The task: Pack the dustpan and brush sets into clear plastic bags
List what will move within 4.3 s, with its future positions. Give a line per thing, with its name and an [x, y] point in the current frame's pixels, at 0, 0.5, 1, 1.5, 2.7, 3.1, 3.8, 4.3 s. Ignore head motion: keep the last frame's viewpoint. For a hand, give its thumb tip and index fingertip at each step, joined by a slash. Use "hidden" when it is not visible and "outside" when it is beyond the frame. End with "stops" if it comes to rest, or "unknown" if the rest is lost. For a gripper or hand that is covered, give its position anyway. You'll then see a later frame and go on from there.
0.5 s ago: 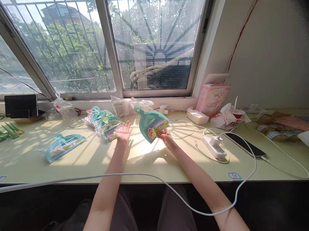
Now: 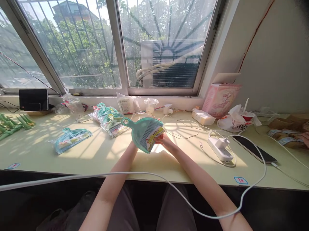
teal dustpan and brush set in clear bag: [146, 133] [159, 122] [159, 121] [160, 122] [160, 122] stops
left hand: [146, 121]/[153, 119] [145, 120]/[149, 118] [158, 130]/[148, 119] unknown
right hand: [152, 139]/[151, 135] [159, 130]/[162, 127] [166, 124]/[163, 126] [166, 123]/[164, 126] [163, 128]/[165, 127] [164, 128]/[166, 127] [165, 127]/[165, 128] [166, 127]/[164, 129]

